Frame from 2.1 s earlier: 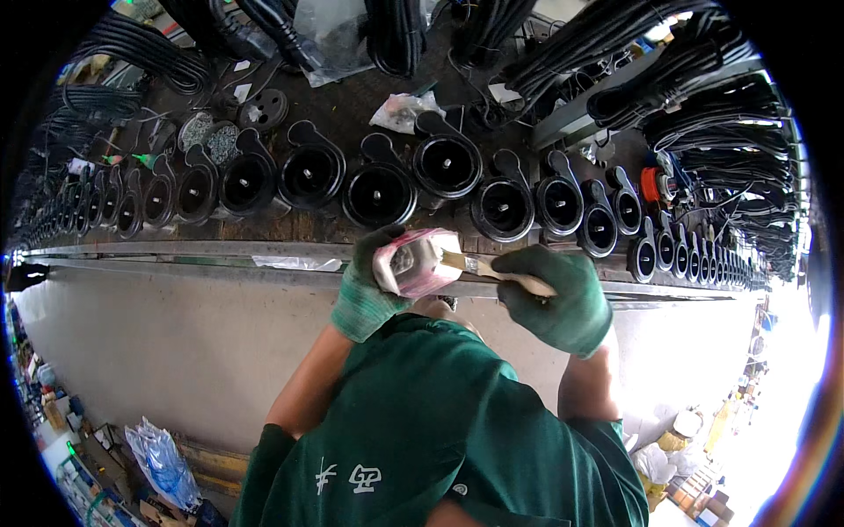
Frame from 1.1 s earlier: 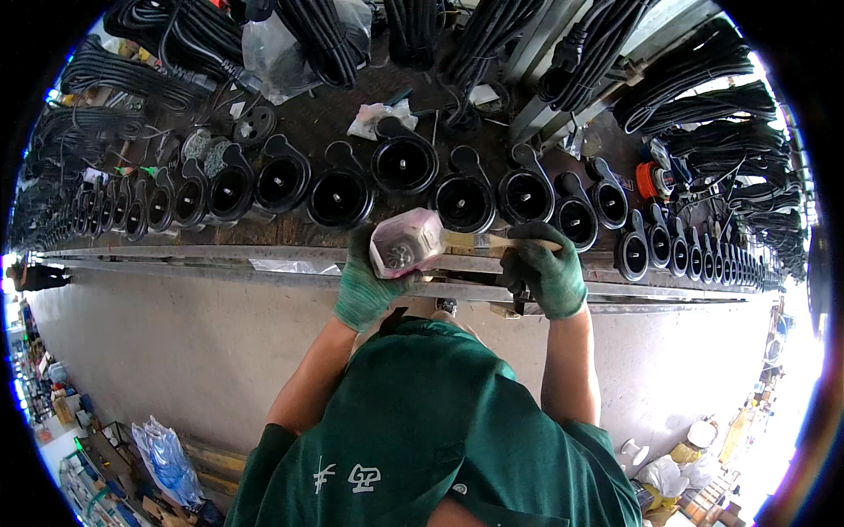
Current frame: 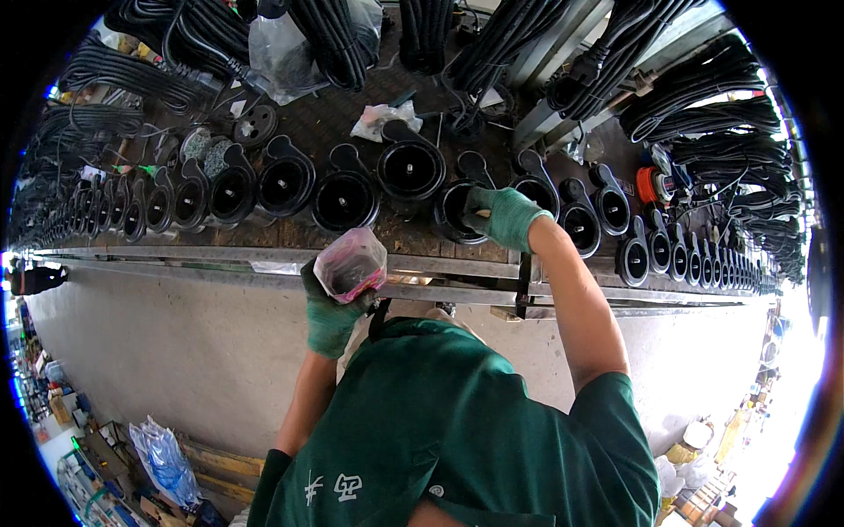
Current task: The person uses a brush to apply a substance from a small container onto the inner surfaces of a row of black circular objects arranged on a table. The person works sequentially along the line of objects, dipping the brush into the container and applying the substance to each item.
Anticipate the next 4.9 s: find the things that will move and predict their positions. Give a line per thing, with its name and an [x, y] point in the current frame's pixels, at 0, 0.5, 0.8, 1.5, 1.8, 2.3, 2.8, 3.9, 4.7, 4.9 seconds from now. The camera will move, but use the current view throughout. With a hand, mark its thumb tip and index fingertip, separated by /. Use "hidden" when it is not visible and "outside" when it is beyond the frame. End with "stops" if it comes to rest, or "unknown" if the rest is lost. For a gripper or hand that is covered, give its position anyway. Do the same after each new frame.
pink plastic container: [351, 265] [352, 267] [357, 270] [368, 285] [376, 290] [429, 286] [415, 281] [567, 289] [610, 276] [596, 262]
wooden-handled brush: [480, 212] [495, 192] [585, 206] [532, 187] [533, 203] [614, 237] [585, 224] [665, 273] [668, 280] [666, 267]
left hand: [375, 294]/[330, 256] [375, 293]/[338, 252] [384, 291]/[352, 249] [397, 307]/[360, 261] [403, 310]/[366, 266] [463, 313]/[419, 259] [436, 307]/[405, 261] [573, 315]/[551, 272] [611, 296]/[607, 257] [597, 288]/[585, 250]
right hand: [470, 221]/[470, 212] [502, 196]/[492, 185] [592, 209]/[588, 198] [521, 182]/[520, 180] [532, 214]/[527, 204] [622, 239]/[620, 233] [579, 218]/[575, 217] [672, 282]/[671, 264] [676, 285]/[672, 275] [679, 268]/[671, 263]

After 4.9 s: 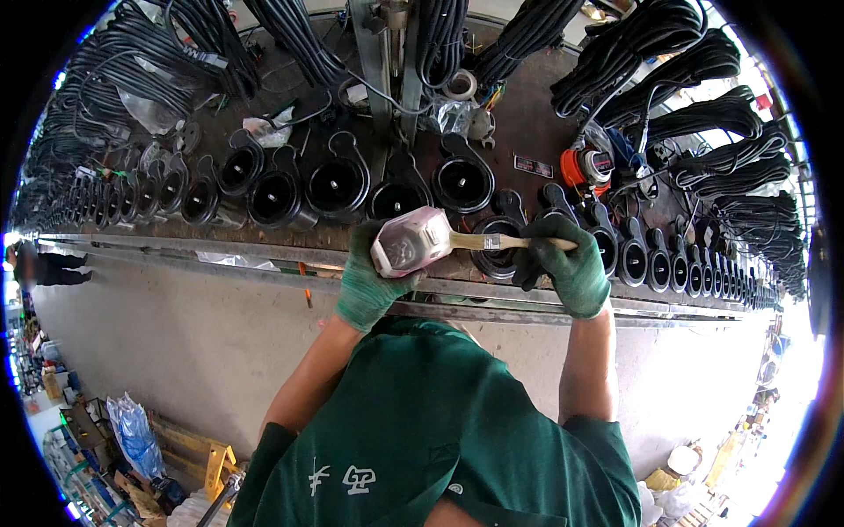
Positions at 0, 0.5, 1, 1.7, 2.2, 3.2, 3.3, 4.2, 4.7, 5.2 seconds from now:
pink plastic container: [411, 242] [369, 243] [328, 272] [348, 276] [367, 288] [412, 298] [418, 299] [436, 300] [526, 293] [558, 298]
wooden-handled brush: [509, 242] [503, 188] [461, 171] [554, 239] [513, 232] [598, 237] [583, 240] [558, 227] [642, 279] [611, 307]
left hand: [422, 275]/[387, 227] [393, 274]/[356, 229] [354, 299]/[311, 260] [363, 305]/[326, 262] [388, 316]/[348, 274] [435, 324]/[396, 280] [442, 320]/[411, 280] [459, 328]/[419, 286] [534, 319]/[507, 277] [554, 319]/[558, 274]
right hand: [534, 244]/[524, 237] [512, 184]/[508, 179] [452, 182]/[457, 181] [563, 235]/[561, 235] [504, 230]/[502, 225] [604, 238]/[602, 229] [587, 241]/[584, 236] [560, 232]/[552, 229] [650, 289]/[649, 274] [611, 317]/[610, 302]

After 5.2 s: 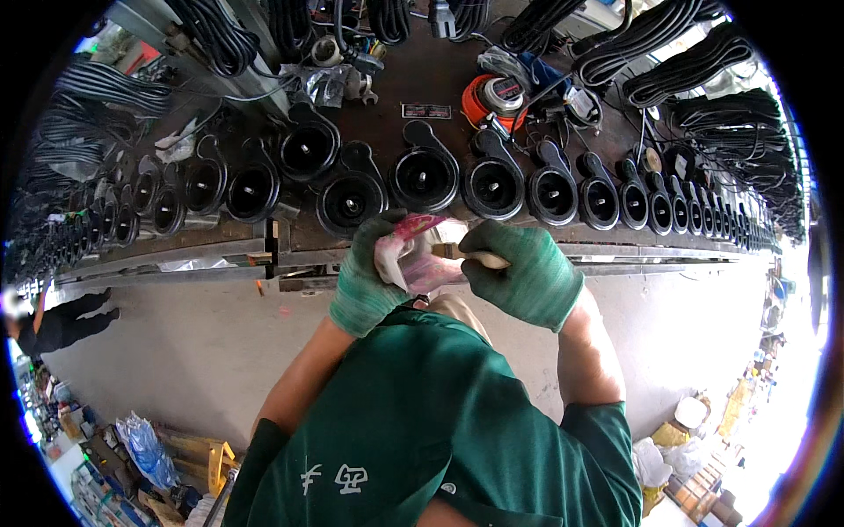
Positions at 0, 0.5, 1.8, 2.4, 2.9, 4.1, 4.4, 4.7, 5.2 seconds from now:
pink plastic container: [419, 253] [411, 229] [393, 263] [428, 261] [460, 278] [486, 268] [518, 267] [561, 256] [612, 250]
wooden-handled brush: [472, 256] [516, 236] [504, 179] [574, 199] [547, 190] [596, 189] [595, 199] [626, 195] [653, 254]
left hand: [429, 279]/[401, 224] [419, 263]/[384, 211] [424, 290]/[374, 252] [456, 290]/[413, 249] [491, 301]/[441, 266] [502, 297]/[469, 256] [535, 293]/[501, 256] [568, 283]/[546, 245] [611, 268]/[615, 232]
right hand: [477, 270]/[469, 250] [540, 245]/[533, 230] [507, 189]/[498, 181] [577, 198]/[574, 193] [545, 199]/[541, 186] [592, 188]/[588, 184] [594, 208]/[589, 198] [628, 200]/[623, 189] [655, 264]/[651, 251]

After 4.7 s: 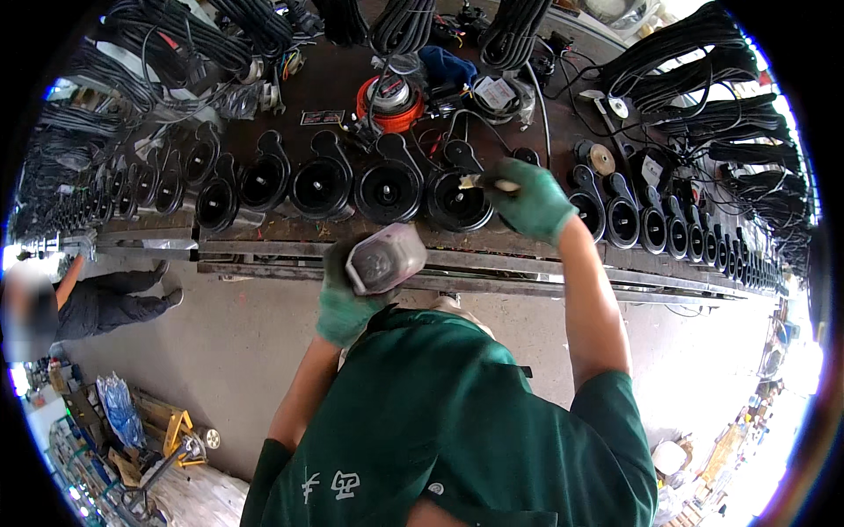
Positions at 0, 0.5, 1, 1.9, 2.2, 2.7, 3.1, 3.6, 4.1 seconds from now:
pink plastic container: [385, 258] [448, 253] [454, 237] [424, 280] [409, 303] [392, 346] [394, 394] [474, 377] [560, 346]
wooden-handled brush: [488, 183] [498, 258] [548, 240] [517, 188] [526, 195] [518, 199] [599, 229] [602, 376] [609, 355]
left hand: [397, 290]/[360, 244] [460, 277]/[437, 228] [464, 267]/[434, 219] [454, 305]/[405, 271] [443, 319]/[391, 290] [416, 357]/[379, 331] [420, 400]/[387, 380] [480, 396]/[456, 372] [561, 354]/[555, 340]
right hand: [490, 190]/[483, 177] [505, 273]/[492, 254] [563, 246]/[554, 232] [508, 187]/[504, 182] [531, 202]/[520, 198] [526, 201]/[512, 209] [603, 242]/[601, 233] [626, 390]/[614, 368] [608, 361]/[607, 345]

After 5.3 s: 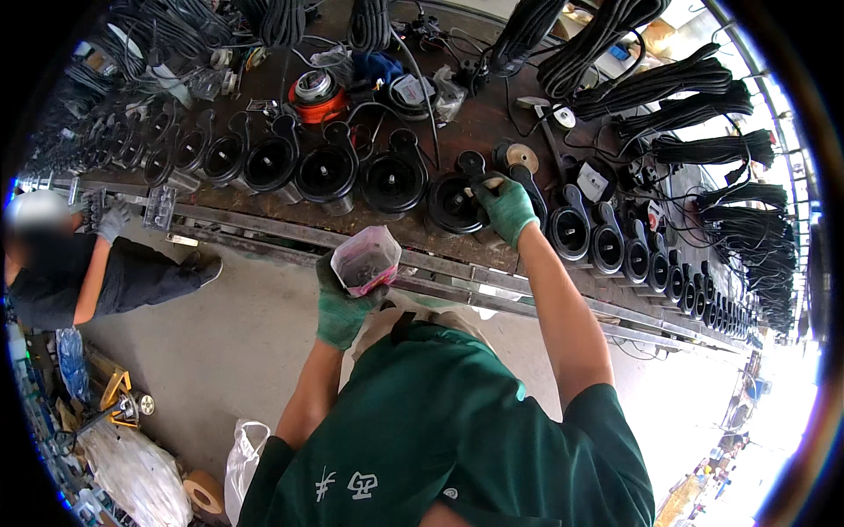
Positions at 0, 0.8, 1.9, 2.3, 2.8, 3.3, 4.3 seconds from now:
pink plastic container: [365, 261] [366, 277] [451, 352] [463, 394] [486, 417] [553, 415] [615, 410]
wooden-handled brush: [484, 186] [473, 196] [499, 196] [500, 209] [612, 235] [681, 345] [691, 332]
left hand: [388, 289]/[347, 252] [387, 305]/[347, 268] [472, 366]/[443, 339] [488, 397]/[449, 390] [511, 416]/[474, 409] [566, 426]/[542, 413] [626, 413]/[607, 407]
right hand: [471, 189]/[474, 191] [474, 199]/[468, 192] [495, 196]/[491, 190] [516, 214]/[497, 208] [619, 245]/[614, 232] [691, 358]/[690, 350] [702, 339]/[699, 330]

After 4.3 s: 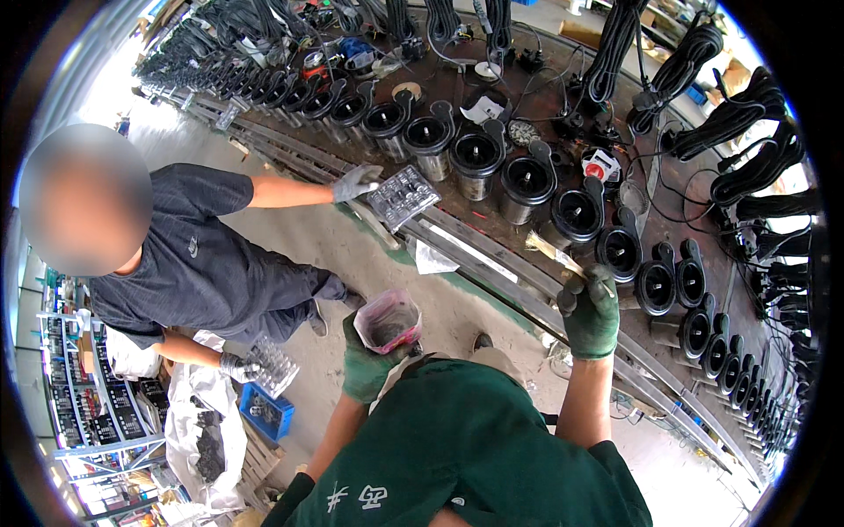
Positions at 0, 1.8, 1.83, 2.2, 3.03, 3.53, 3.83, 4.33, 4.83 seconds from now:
pink plastic container: [388, 321] [355, 159] [354, 158] [347, 149] [328, 142] [313, 145] [313, 145] [314, 139] [308, 139]
wooden-handled brush: [564, 260] [388, 154] [386, 152] [367, 141] [412, 127] [405, 123] [420, 108] [452, 138] [453, 136]
left hand: [414, 348]/[377, 308] [357, 180]/[344, 141] [356, 179]/[344, 142] [343, 170]/[336, 136] [327, 161]/[325, 135] [315, 163]/[312, 137] [317, 163]/[316, 136] [321, 156]/[321, 127] [317, 156]/[313, 127]
right hand: [598, 287]/[592, 268] [392, 161]/[398, 153] [390, 159]/[395, 152] [371, 142]/[377, 141] [409, 128]/[411, 127] [396, 128]/[401, 127] [419, 112]/[424, 109] [440, 136]/[449, 138] [441, 142]/[449, 140]

